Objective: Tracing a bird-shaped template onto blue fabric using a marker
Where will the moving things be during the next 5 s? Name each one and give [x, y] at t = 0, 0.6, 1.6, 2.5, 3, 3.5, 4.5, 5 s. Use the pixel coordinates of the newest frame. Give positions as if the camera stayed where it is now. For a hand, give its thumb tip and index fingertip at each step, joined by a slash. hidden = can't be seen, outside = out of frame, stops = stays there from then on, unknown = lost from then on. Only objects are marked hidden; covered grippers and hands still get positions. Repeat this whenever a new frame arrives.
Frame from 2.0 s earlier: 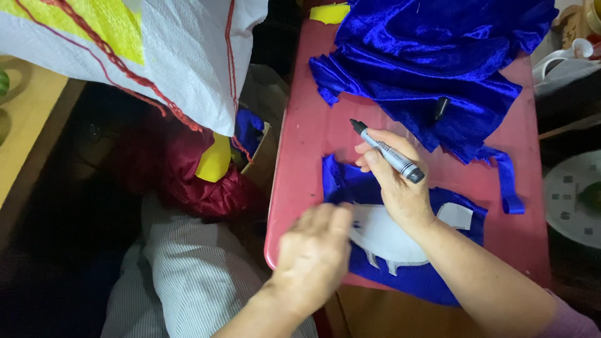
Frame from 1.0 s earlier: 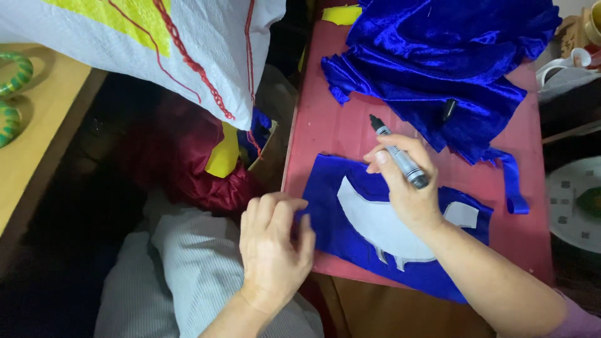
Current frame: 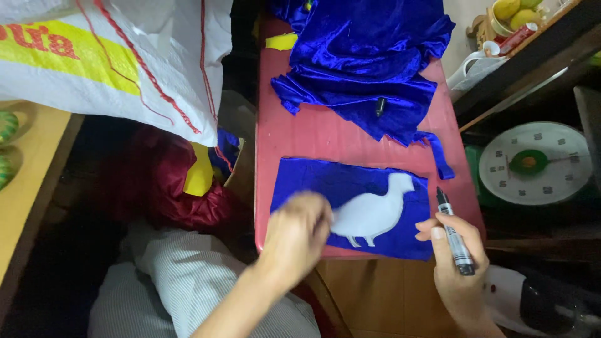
grey marker with black tip: [454, 232] [343, 318] [450, 258] [446, 254] [415, 217] [496, 258] [519, 268] [502, 264]
white bird-shaped paper template: [366, 215] [304, 337] [414, 239] [417, 248] [369, 221] [449, 248] [470, 254] [454, 251]
rectangular blue fabric piece: [350, 207] [350, 207] [358, 201] [371, 204] [354, 201] [352, 205] [325, 186] [359, 189]
left hand: [318, 221]/[324, 221] outside [293, 210]/[287, 210] [327, 229]/[332, 214] [319, 220]/[318, 208] [301, 195]/[304, 174] [400, 202]/[407, 172] [423, 226]/[424, 202]
right hand: [435, 233]/[437, 218] [321, 329]/[323, 316] [420, 252]/[446, 247] [421, 255]/[438, 240] [389, 218]/[401, 202] [469, 251]/[486, 242] [493, 259]/[513, 251] [473, 256]/[498, 250]

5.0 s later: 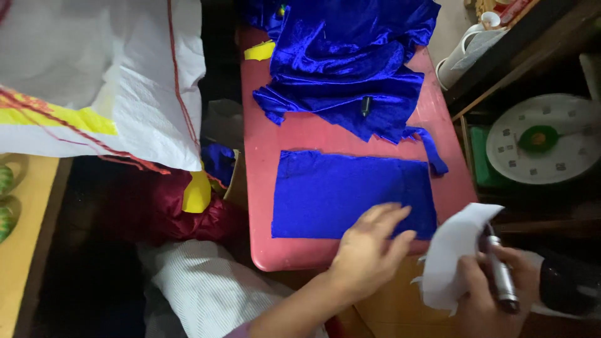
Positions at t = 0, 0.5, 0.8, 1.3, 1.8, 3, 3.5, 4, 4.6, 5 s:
grey marker with black tip: [498, 268] [420, 256] [399, 259] [384, 234] [414, 176] [434, 183] [440, 183] [446, 182] [420, 191] [426, 193]
white bird-shaped paper template: [451, 253] [338, 258] [324, 284] [347, 306] [344, 209] [355, 199] [333, 178] [360, 203] [347, 190] [348, 188]
left hand: [410, 237]/[411, 211] [321, 253]/[318, 253] [313, 281]/[328, 273] [337, 297]/[353, 300] [337, 255]/[352, 259] [327, 196]/[314, 175] [325, 193]/[312, 173] [325, 194]/[312, 172] [329, 194]/[314, 174] [333, 197]/[318, 175]
right hand: [468, 260]/[493, 253] [398, 258]/[409, 242] [364, 290]/[390, 247] [355, 275]/[375, 225] [382, 189]/[407, 166] [407, 197]/[434, 176] unknown

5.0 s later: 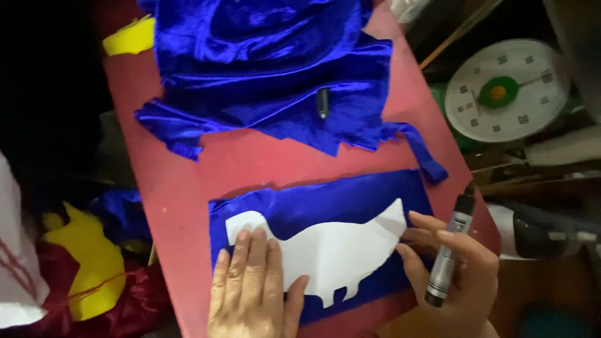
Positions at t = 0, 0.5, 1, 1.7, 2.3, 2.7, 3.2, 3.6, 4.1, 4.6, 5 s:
grey marker with black tip: [450, 248] [454, 204] [474, 198] [408, 242] [568, 216] [574, 224] [508, 125] [311, 171] [304, 160] [478, 170] [482, 183]
white bird-shaped paper template: [327, 255] [335, 249] [324, 245] [335, 243] [334, 251] [337, 257] [332, 263] [330, 257] [320, 259] [327, 260] [332, 257]
left hand: [307, 274]/[275, 241] [311, 275]/[277, 242] [313, 272]/[277, 241] [314, 269]/[282, 242] [323, 273]/[289, 245] [323, 280]/[287, 251] [320, 280]/[280, 253] [321, 275]/[280, 245] [315, 275]/[271, 244] [314, 277]/[279, 252] [319, 277]/[287, 251]
right hand: [403, 254]/[445, 237] [406, 221]/[438, 192] [423, 211]/[464, 184] [380, 259]/[396, 236] [532, 217]/[554, 197] [557, 223]/[548, 183] [501, 118]/[461, 108] [295, 183]/[301, 163] [286, 170]/[293, 153] [457, 178]/[466, 158] [455, 189]/[473, 178]

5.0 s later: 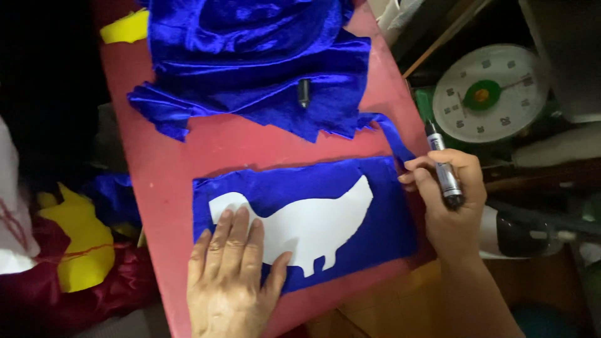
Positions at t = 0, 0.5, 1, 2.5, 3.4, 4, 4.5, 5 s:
grey marker with black tip: [442, 164] [458, 167] [416, 193] [416, 196] [412, 200] [421, 198] [460, 188] [443, 196]
white bird-shaped paper template: [302, 230] [313, 229] [315, 222] [315, 224] [304, 233] [309, 233] [335, 224] [319, 228]
left hand: [289, 248]/[259, 223] [290, 246]/[264, 223] [282, 242]/[261, 223] [287, 244]/[262, 221] [287, 245]/[259, 228] [278, 254]/[243, 229] [257, 250]/[234, 238] [249, 251]/[227, 233]
right hand: [419, 171]/[434, 159] [433, 173]/[440, 164] [422, 213]/[402, 207] [403, 215]/[392, 209] [400, 218]/[389, 212] [405, 220]/[380, 197] [447, 193]/[443, 182] [424, 199]/[399, 182]

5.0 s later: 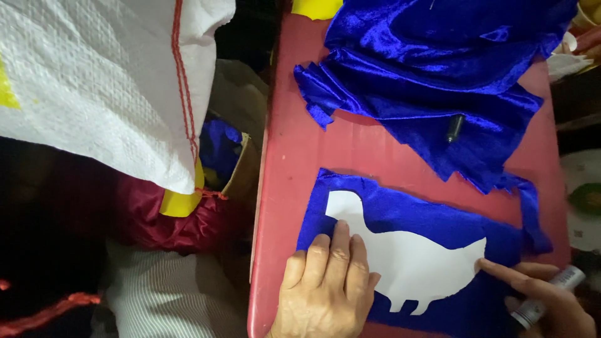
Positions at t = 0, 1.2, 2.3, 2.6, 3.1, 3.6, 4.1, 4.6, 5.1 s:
grey marker with black tip: [549, 295] [541, 296] [563, 291] outside [564, 301] [556, 251] [393, 183] stops
white bird-shaped paper template: [408, 267] [405, 266] [415, 263] [421, 269] [425, 273] [411, 276] stops
left hand: [378, 269]/[357, 239] [381, 268]/[357, 223] [399, 275]/[383, 226] [397, 277]/[408, 242] [398, 279]/[407, 245] [400, 279]/[399, 242] [393, 282]/[392, 236] [375, 251]/[378, 230] [372, 241]/[375, 227]
right hand: [521, 287]/[495, 255] [514, 305]/[482, 265] [520, 300]/[514, 277] [556, 302]/[574, 293] [521, 301]/[525, 285] [555, 249]/[539, 211] [367, 185]/[386, 177] stops

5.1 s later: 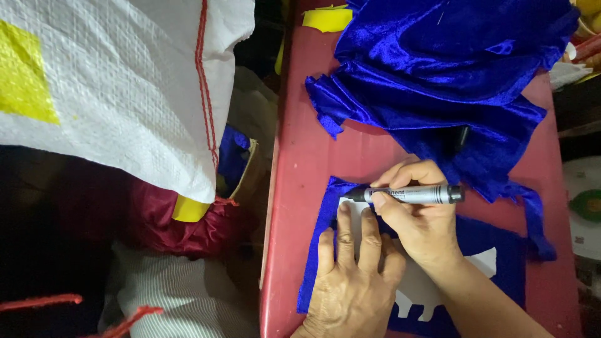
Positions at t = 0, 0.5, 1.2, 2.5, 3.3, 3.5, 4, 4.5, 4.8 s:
white bird-shaped paper template: [419, 284] [419, 284] [415, 281] [410, 278] [409, 276] [409, 275] [414, 279] stops
left hand: [385, 247]/[388, 234] [384, 246]/[389, 235] [386, 264]/[384, 238] [393, 280]/[369, 248] [384, 272]/[370, 252] [379, 263]/[373, 260] [393, 283]/[370, 218] [396, 284]/[371, 225] [397, 283]/[372, 225]
right hand: [376, 192]/[395, 187] [376, 193]/[397, 189] [374, 195]/[394, 189] [385, 191]/[406, 180] [376, 196]/[396, 185] stops

